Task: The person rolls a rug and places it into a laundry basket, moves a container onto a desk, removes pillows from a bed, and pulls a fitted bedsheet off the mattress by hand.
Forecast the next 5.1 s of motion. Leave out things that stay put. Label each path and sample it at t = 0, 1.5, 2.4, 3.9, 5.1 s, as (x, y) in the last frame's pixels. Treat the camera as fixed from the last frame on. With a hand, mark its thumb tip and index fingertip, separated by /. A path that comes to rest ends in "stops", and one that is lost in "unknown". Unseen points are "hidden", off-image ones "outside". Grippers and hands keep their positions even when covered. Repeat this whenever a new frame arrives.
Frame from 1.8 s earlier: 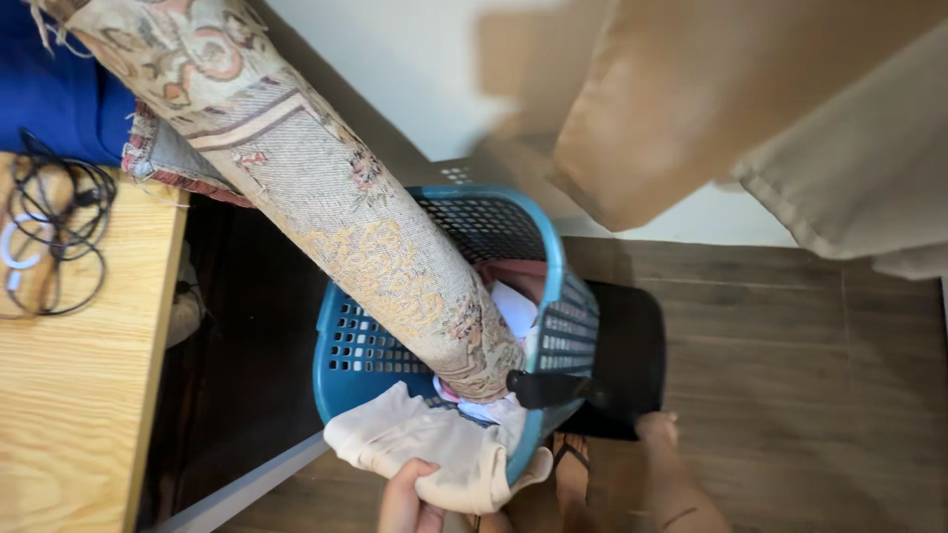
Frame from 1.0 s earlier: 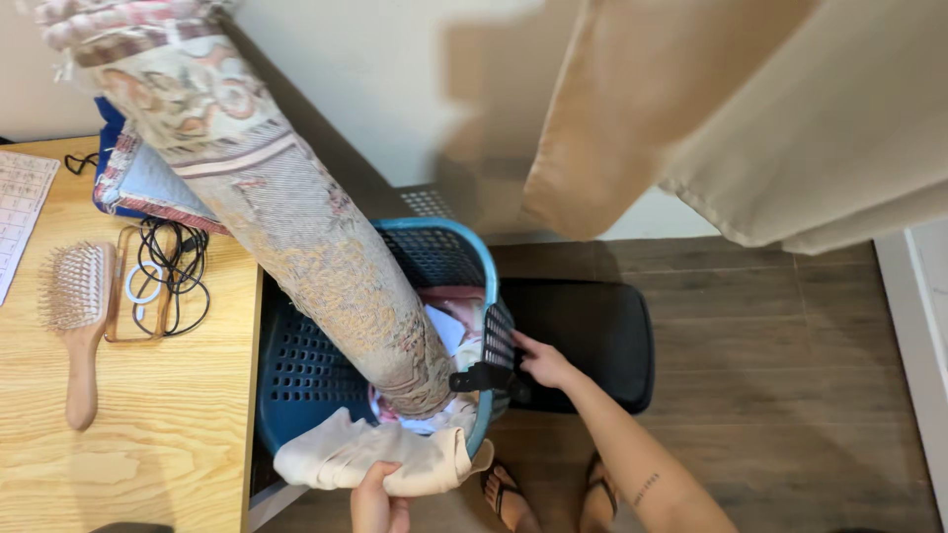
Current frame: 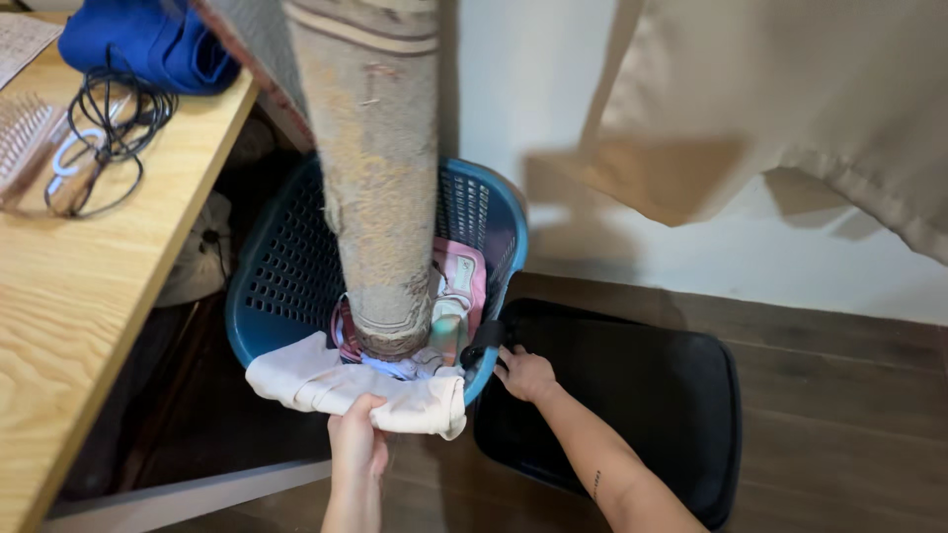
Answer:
blue laundry basket with clothes: (378, 296) (430, 317) (417, 304) stops
rolled patterned rug: (378, 163) (388, 199) (350, 98) stops
black lidded storage container: (615, 407) (615, 407) (630, 417) (693, 395) (676, 384)
left hand: (378, 399)/(368, 383) (464, 377)/(455, 370) (499, 438)/(496, 413) (509, 322)/(502, 319) (555, 378)/(546, 356)
right hand: (497, 370)/(500, 351) (430, 203)/(472, 150) (742, 382)/(792, 347) (883, 400)/(897, 397) (825, 390)/(858, 367)

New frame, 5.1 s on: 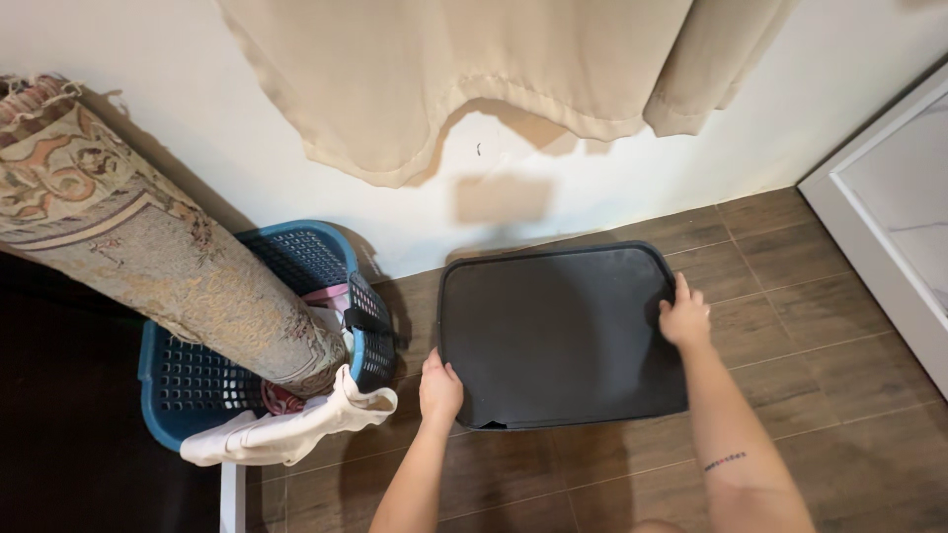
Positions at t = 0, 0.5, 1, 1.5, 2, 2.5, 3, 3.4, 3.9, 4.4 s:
black lidded storage container: (560, 338) (569, 342) (558, 271) hidden hidden hidden hidden hidden hidden hidden
left hand: (447, 365)/(435, 347) (441, 340)/(421, 340) (320, 308)/(330, 311) outside unknown
right hand: (662, 303)/(679, 277) (712, 311)/(716, 307) (837, 202)/(824, 242) outside unknown

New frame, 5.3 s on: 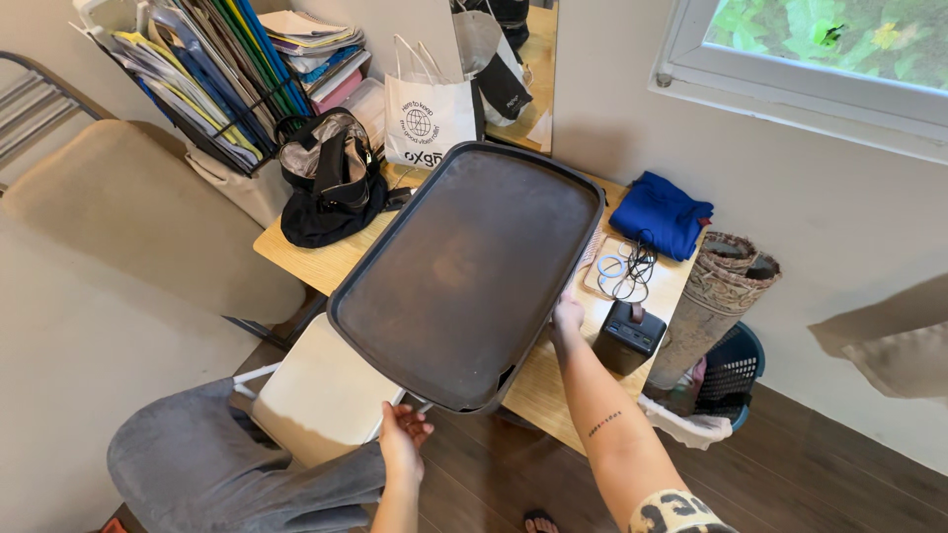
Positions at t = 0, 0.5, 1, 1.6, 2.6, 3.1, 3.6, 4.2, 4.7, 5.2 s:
black lidded storage container: (468, 277) (454, 222) stops
left hand: (382, 405)/(407, 411) (474, 437)/(476, 440) outside outside outside outside outside outside outside outside
right hand: (566, 284)/(559, 292) (561, 394)/(559, 398) outside outside outside outside outside outside outside outside

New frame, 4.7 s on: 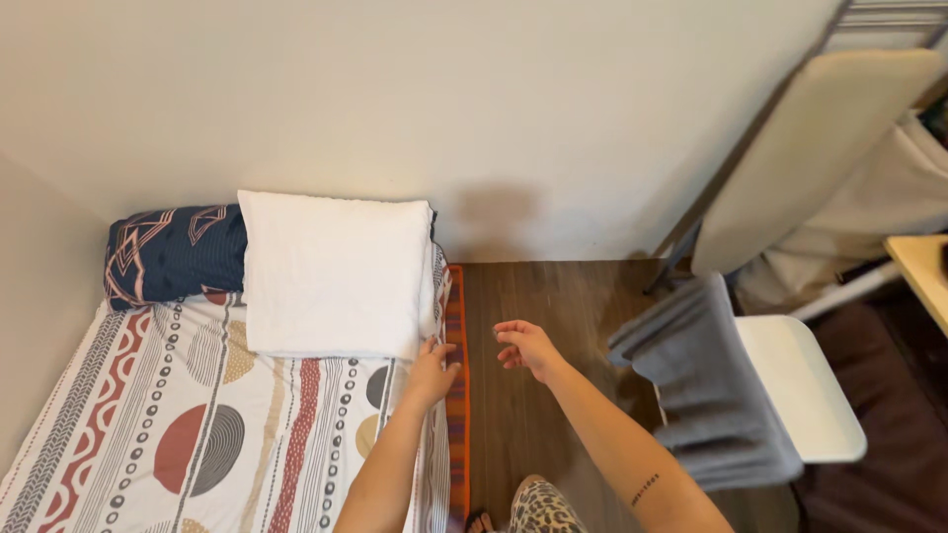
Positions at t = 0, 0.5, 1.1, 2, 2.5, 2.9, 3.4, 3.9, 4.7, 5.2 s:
folded white blanket: (336, 275) (336, 275) (370, 264) (440, 266) (623, 228) (802, 255) (759, 357) (772, 361) (748, 289) (748, 289)
navy patterned pillow: hidden hidden hidden hidden hidden hidden hidden hidden (427, 243) (405, 238)
left hand: (457, 366)/(451, 345) (446, 282)/(438, 272) (437, 265)/(430, 256) (440, 272)/(427, 231) (596, 232)/(593, 215) (750, 280)/(770, 228) (720, 360)/(755, 337) (736, 343)/(748, 323) (471, 281)/(463, 273) (392, 295)/(380, 293)
right hand: (503, 334)/(497, 329) (477, 248)/(480, 242) (456, 249)/(476, 236) (488, 256)/(491, 250) (675, 202)/(673, 201) (942, 283)/(941, 265) (935, 388)/outside (769, 347)/(799, 332) (504, 265)/(497, 247) (437, 268)/(423, 248)

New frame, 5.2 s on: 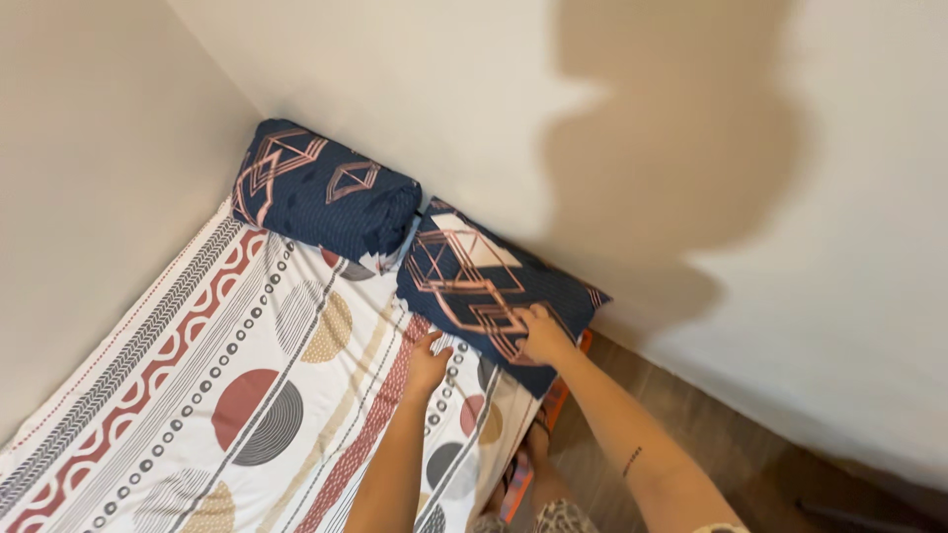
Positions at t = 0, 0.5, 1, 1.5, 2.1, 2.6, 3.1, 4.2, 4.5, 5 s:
navy patterned pillow: (496, 293) (497, 304) (507, 274) (521, 290) (632, 447) outside outside hidden hidden hidden
navy patterned pillow: (326, 192) (326, 192) (325, 158) (325, 164) (452, 309) (887, 383) hidden outside outside outside
left hand: (448, 350)/(439, 335) (424, 279)/(403, 260) (389, 229)/(353, 219) (355, 237)/(360, 240) (489, 317)/(483, 324) (744, 302)/(738, 318) outside outside outside (759, 504)/(746, 481)
right hand: (519, 345)/(515, 309) (486, 287)/(490, 247) (482, 271)/(499, 217) (491, 295)/(510, 270) (631, 416)/(639, 417) outside outside outside outside outside

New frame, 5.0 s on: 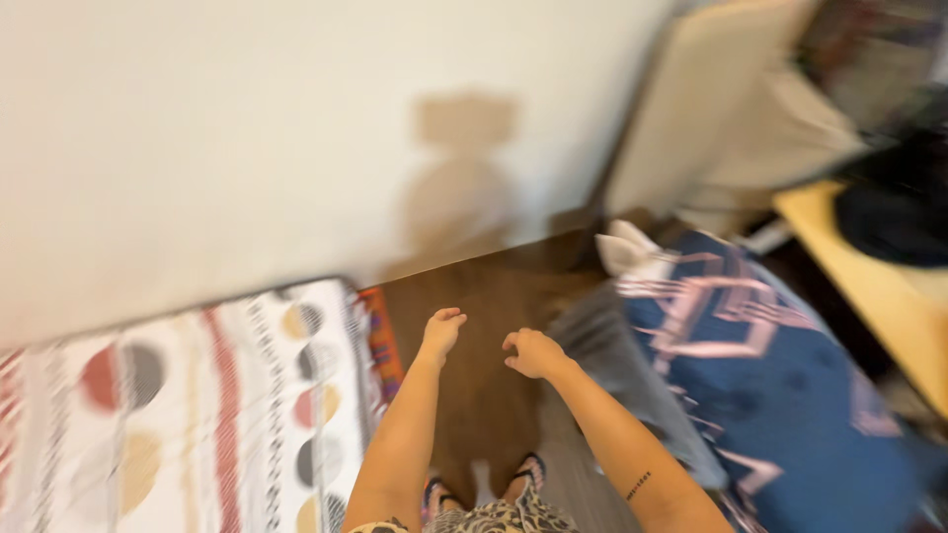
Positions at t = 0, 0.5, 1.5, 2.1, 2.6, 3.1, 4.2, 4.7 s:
mattress with patterned fitted sheet: (178, 422) (178, 422) (178, 422) (178, 422) (90, 434) (78, 405) (92, 412) (93, 407)
left hand: (463, 318)/(458, 311) (320, 393)/(323, 388) (305, 362)/(309, 360) (320, 358)/(315, 373) (290, 340)/(285, 349) (260, 326)/(249, 344) (264, 356)/(255, 382) (284, 370)/(275, 398)
right hand: (509, 363)/(508, 348) (395, 375)/(383, 351) (347, 309)/(331, 296) (342, 291)/(325, 280) (271, 267)/(285, 269) (282, 256)/(297, 260) (303, 303)/(310, 306) (310, 312)/(309, 310)

